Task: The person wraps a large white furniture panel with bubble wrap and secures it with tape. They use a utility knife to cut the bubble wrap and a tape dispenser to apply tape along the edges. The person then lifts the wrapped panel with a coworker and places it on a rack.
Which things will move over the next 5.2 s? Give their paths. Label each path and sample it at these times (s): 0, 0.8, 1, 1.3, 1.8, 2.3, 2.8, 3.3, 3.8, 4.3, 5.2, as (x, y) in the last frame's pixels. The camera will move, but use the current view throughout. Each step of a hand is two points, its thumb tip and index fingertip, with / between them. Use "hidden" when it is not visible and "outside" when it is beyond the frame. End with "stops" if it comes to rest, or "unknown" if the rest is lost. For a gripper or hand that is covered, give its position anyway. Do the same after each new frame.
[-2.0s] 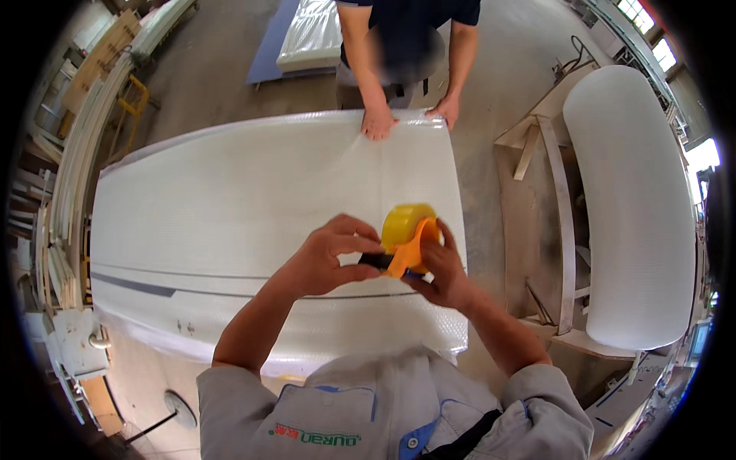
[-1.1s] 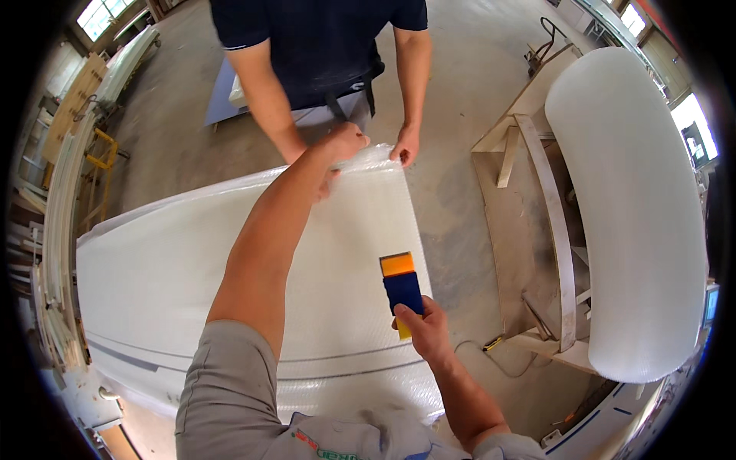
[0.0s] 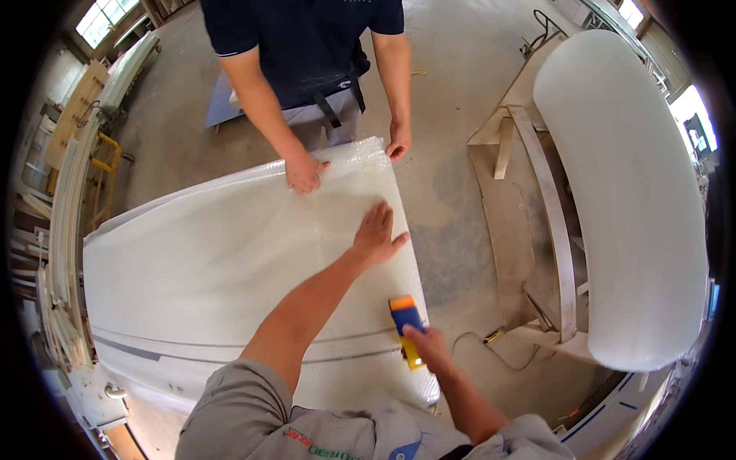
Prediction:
orange and blue tape dispenser with yellow tape roll: (408, 330) (407, 322) (411, 328) (430, 408) (413, 417) (413, 414) (410, 428) (408, 412) (413, 416) (455, 399) (418, 359)
left hand: (402, 234)/(386, 209) (412, 392)/(405, 390) (410, 386)/(403, 384) (405, 373)/(406, 370) (398, 371)/(397, 370) (387, 393)/(381, 392) (389, 387)/(384, 384) (395, 401)/(401, 390) unknown
right hand: (406, 328)/(406, 339) (404, 309)/(403, 320) (407, 326)/(407, 336) (426, 412)/(425, 413) (411, 423)/(412, 419) (411, 422)/(412, 417) (407, 439)/(410, 432) (406, 422)/(410, 417) (410, 421)/(414, 417) (444, 396)/(451, 397) (338, 414)/(333, 401)

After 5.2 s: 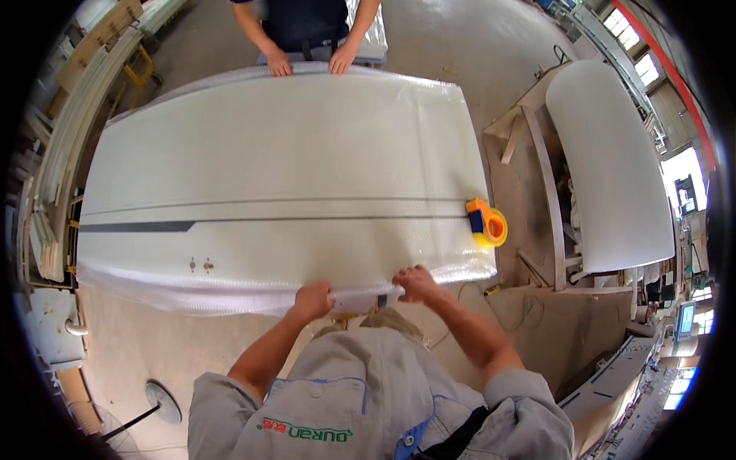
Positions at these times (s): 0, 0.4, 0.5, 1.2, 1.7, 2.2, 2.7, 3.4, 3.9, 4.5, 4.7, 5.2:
orange and blue tape dispenser with yellow tape roll: (486, 224) (486, 224) (486, 224) (486, 224) (486, 224) (427, 243) (411, 179) (428, 173) (455, 173) (451, 172) (449, 176) (449, 179)
left hand: (332, 302)/(328, 293) (321, 304)/(320, 299) (319, 301)/(317, 298) (354, 274)/(349, 270) (359, 272)/(354, 271) (358, 270)/(354, 270) (365, 228)/(363, 212) (417, 142)/(410, 146) (402, 59)/(396, 57) (405, 68)/(399, 71) (400, 74)/(393, 77) (404, 79)/(402, 77)
right hand: (401, 298)/(397, 284) (385, 298)/(385, 294) (384, 297)/(384, 293) (379, 271)/(382, 268) (470, 248)/(489, 228) (424, 266)/(424, 255) (403, 208)/(411, 192) (423, 200)/(422, 194) (458, 193)/(446, 196) (455, 194)/(444, 197) (450, 198)/(444, 200) (444, 200)/(445, 201)

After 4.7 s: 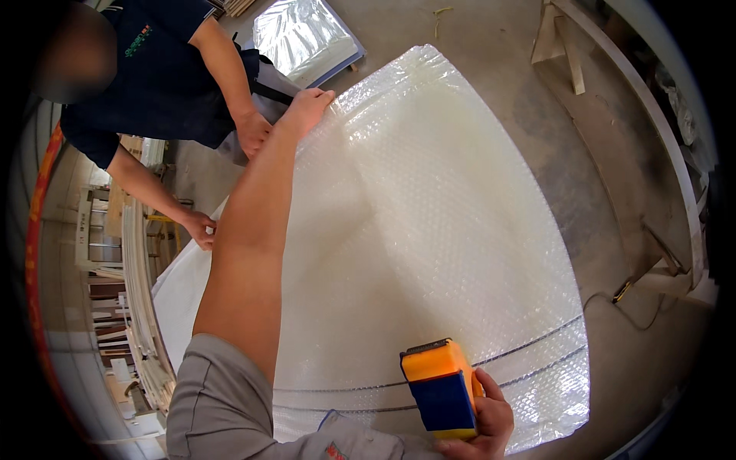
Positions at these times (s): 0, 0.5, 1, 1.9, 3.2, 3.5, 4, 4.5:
orange and blue tape dispenser with yellow tape roll: (442, 389) (445, 388) (441, 387) (467, 441) outside (513, 452) outside outside
left hand: (334, 93)/(332, 103) (333, 106)/(334, 100) (387, 163)/(360, 133) (451, 426)/(441, 429) (501, 421)/(495, 399) outside outside outside/(293, 445)
right hand: (441, 438)/(453, 408) (440, 425)/(457, 404) (441, 416)/(457, 402) (467, 443)/(474, 438) (495, 457)/(514, 448) (509, 454)/(522, 448) outside outside

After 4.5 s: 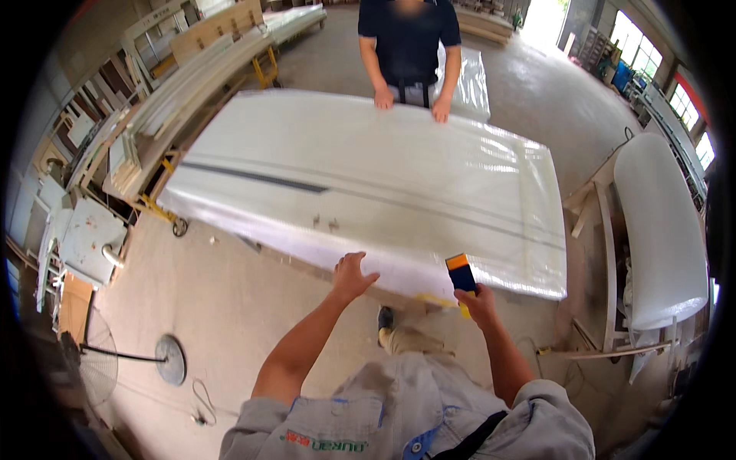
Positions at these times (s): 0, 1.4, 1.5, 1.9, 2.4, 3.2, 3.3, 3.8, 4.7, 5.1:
orange and blue tape dispenser with yellow tape roll: (462, 281) (449, 225) (449, 225) (449, 225) (386, 156) (376, 160) (387, 157) (397, 160) (394, 161) (392, 167)
left hand: (377, 275)/(365, 253) (349, 240)/(346, 239) (354, 241)/(348, 239) (357, 240)/(352, 237) (353, 228)/(351, 224) (384, 145)/(382, 150) (396, 143)/(393, 146) (411, 101)/(408, 104) (416, 114)/(409, 109) (351, 211)/(356, 201)
right hand: (458, 292)/(463, 292) (379, 251)/(380, 247) (375, 250)/(376, 246) (432, 244)/(452, 230) (377, 168)/(390, 164) (369, 173)/(378, 172) (379, 169)/(384, 171) (386, 169)/(392, 177) stops

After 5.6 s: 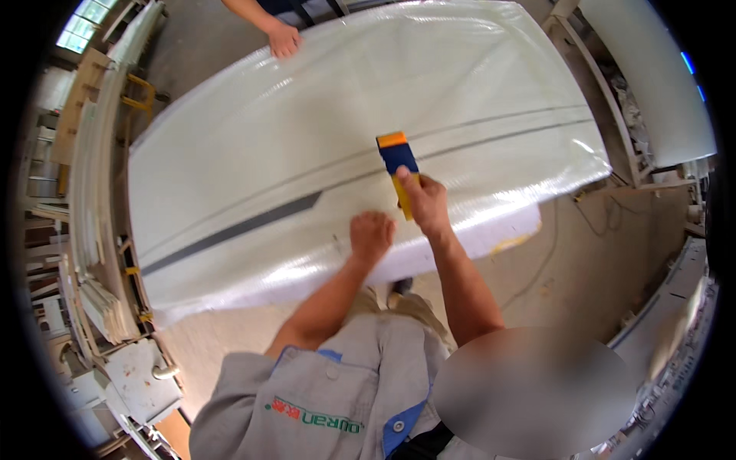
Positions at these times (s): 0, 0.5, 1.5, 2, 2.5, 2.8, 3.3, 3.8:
orange and blue tape dispenser with yellow tape roll: (400, 169) (429, 286) (464, 266) (451, 277) (311, 231) (264, 199) stops
left hand: (394, 222)/(386, 225) (393, 218)/(388, 212) (427, 239)/(417, 204) (406, 252)/(404, 216) (245, 297)/(240, 291) (241, 298)/(240, 295) (209, 295)/(207, 289) (225, 277)/(221, 278)
right hand: (403, 175)/(406, 200) (430, 296)/(429, 300) (424, 260)/(435, 257) (446, 275)/(455, 286) (296, 249)/(318, 242) (248, 260)/(245, 233) (244, 278)/(249, 274) (237, 269)/(245, 263)

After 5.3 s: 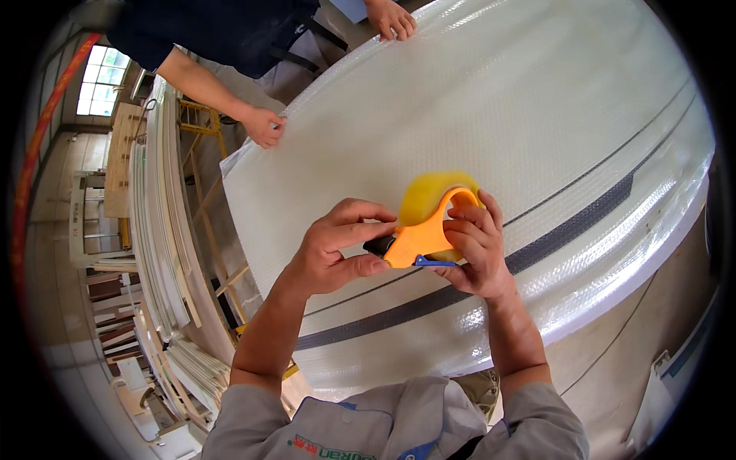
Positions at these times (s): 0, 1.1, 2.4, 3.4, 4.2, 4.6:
orange and blue tape dispenser with yellow tape roll: (425, 224) (420, 221) (434, 218) (430, 224) (461, 188) (467, 197)
left hand: (386, 273)/(394, 227) (384, 224)/(389, 227) (394, 242)/(409, 227) (390, 157)/(386, 158) (354, 51)/(354, 54) (372, 46)/(359, 50)
right hand: (429, 263)/(443, 234) (428, 271)/(439, 238) (436, 267)/(453, 238) (438, 279)/(451, 252) (468, 238)/(479, 238) (470, 234)/(481, 237)

